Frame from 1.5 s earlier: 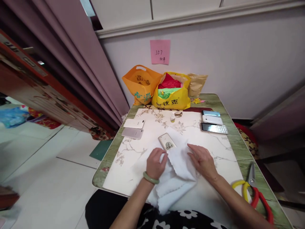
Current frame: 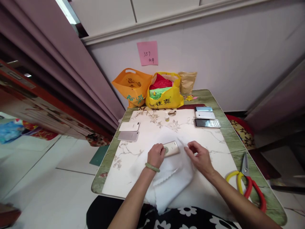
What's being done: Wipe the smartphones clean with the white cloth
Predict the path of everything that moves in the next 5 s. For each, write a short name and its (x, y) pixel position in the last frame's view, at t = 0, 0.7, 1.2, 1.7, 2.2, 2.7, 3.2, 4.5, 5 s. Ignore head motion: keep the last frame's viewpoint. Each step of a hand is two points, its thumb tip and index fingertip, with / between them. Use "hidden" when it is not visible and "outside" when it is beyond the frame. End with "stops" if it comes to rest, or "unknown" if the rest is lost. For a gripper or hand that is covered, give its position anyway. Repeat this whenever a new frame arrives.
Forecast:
silver smartphone with ring holder: (170, 149) (163, 151) (163, 151) (164, 149) (166, 148) (166, 147) (167, 147) (164, 147) (167, 147)
white cloth with scalloped edge: (173, 176) (167, 181) (167, 175) (168, 175) (165, 181) (162, 185) (163, 184) (165, 173) (164, 183)
left hand: (163, 150)/(164, 153) (162, 152)/(162, 153) (160, 159)/(157, 148) (163, 160)/(159, 146) (161, 159)/(159, 147) stops
right hand: (185, 149)/(187, 150) (168, 151)/(166, 148) (174, 146)/(172, 141) (175, 148)/(172, 141) (168, 161)/(162, 154) (162, 168)/(161, 156) (167, 166)/(167, 152) (167, 151)/(171, 136) (168, 171)/(166, 155)

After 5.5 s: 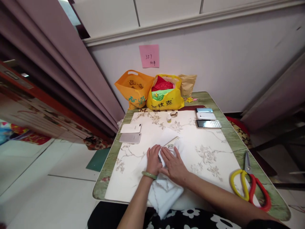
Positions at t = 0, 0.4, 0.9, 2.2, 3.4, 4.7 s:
silver smartphone with ring holder: (171, 146) (170, 146) (170, 148) (175, 150) (168, 155) (164, 150)
white cloth with scalloped edge: (167, 186) (166, 186) (173, 179) (179, 178) (177, 180) (171, 178)
left hand: (160, 160)/(162, 147) (159, 161)/(162, 147) (166, 159)/(163, 148) (170, 156)/(171, 146) (166, 147)/(167, 150) (170, 167)/(162, 146)
right hand: (161, 171)/(161, 152) (160, 170)/(159, 152) (176, 156)/(177, 141) (206, 171)/(203, 165) (178, 146)/(177, 148) (166, 160)/(164, 145)

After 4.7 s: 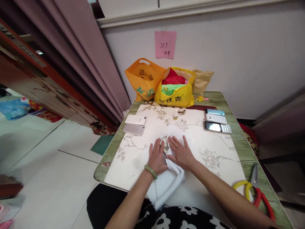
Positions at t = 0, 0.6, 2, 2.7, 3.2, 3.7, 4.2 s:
white cloth with scalloped edge: (169, 175) (171, 178) (172, 179) (173, 180) (173, 179) (169, 173) (170, 182)
right hand: (167, 157)/(167, 141) (168, 162)/(168, 145) (169, 163)/(169, 145) (172, 182)/(170, 159) (170, 167)/(171, 147) (167, 159)/(167, 139) (170, 180)/(165, 160)

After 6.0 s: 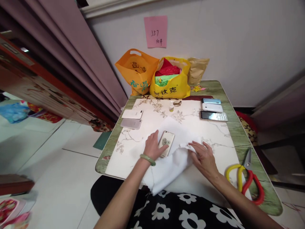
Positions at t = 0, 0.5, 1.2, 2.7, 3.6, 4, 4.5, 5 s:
white cloth with scalloped edge: (173, 165) (167, 161) (173, 160) (164, 160) (165, 155) (165, 153) stops
left hand: (166, 148)/(160, 131) (162, 148)/(165, 137) (176, 162)/(175, 153) (159, 165)/(159, 160) (166, 154)/(165, 141) (166, 153)/(159, 136) (164, 156)/(167, 148) (164, 154)/(167, 143)
right hand: (191, 152)/(187, 146) (179, 154)/(177, 140) (178, 140)/(178, 140) (171, 152)/(172, 142) (170, 150)/(167, 141) (170, 151)/(168, 140) (172, 153)/(168, 148) (171, 151)/(166, 146)

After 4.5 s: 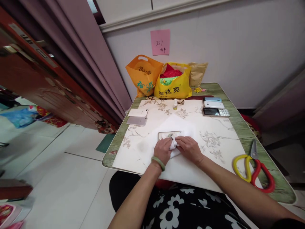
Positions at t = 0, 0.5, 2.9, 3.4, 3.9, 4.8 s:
silver smartphone with ring holder: (169, 137) (171, 137) hidden hidden (166, 129) hidden
white cloth with scalloped edge: (173, 146) (172, 144) (171, 154) (174, 157) (171, 168) (172, 162)
left hand: (170, 147)/(173, 140) (170, 146)/(172, 135) (166, 127)/(177, 126) (162, 128)/(172, 125) (162, 131)/(168, 128) unknown
right hand: (178, 144)/(174, 141) (177, 143)/(172, 138) (165, 125)/(168, 113) (160, 132)/(159, 120) (162, 144)/(162, 130) (159, 138)/(158, 125)

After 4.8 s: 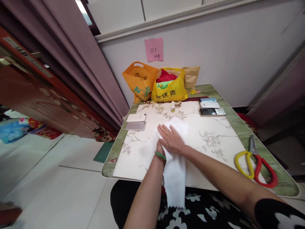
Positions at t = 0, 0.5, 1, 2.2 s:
white cloth with scalloped edge: (175, 165) (174, 161) (177, 172) (187, 156)
right hand: (160, 141)/(158, 129) (159, 134)/(161, 122) (173, 139)/(167, 134) (175, 126)/(171, 120)

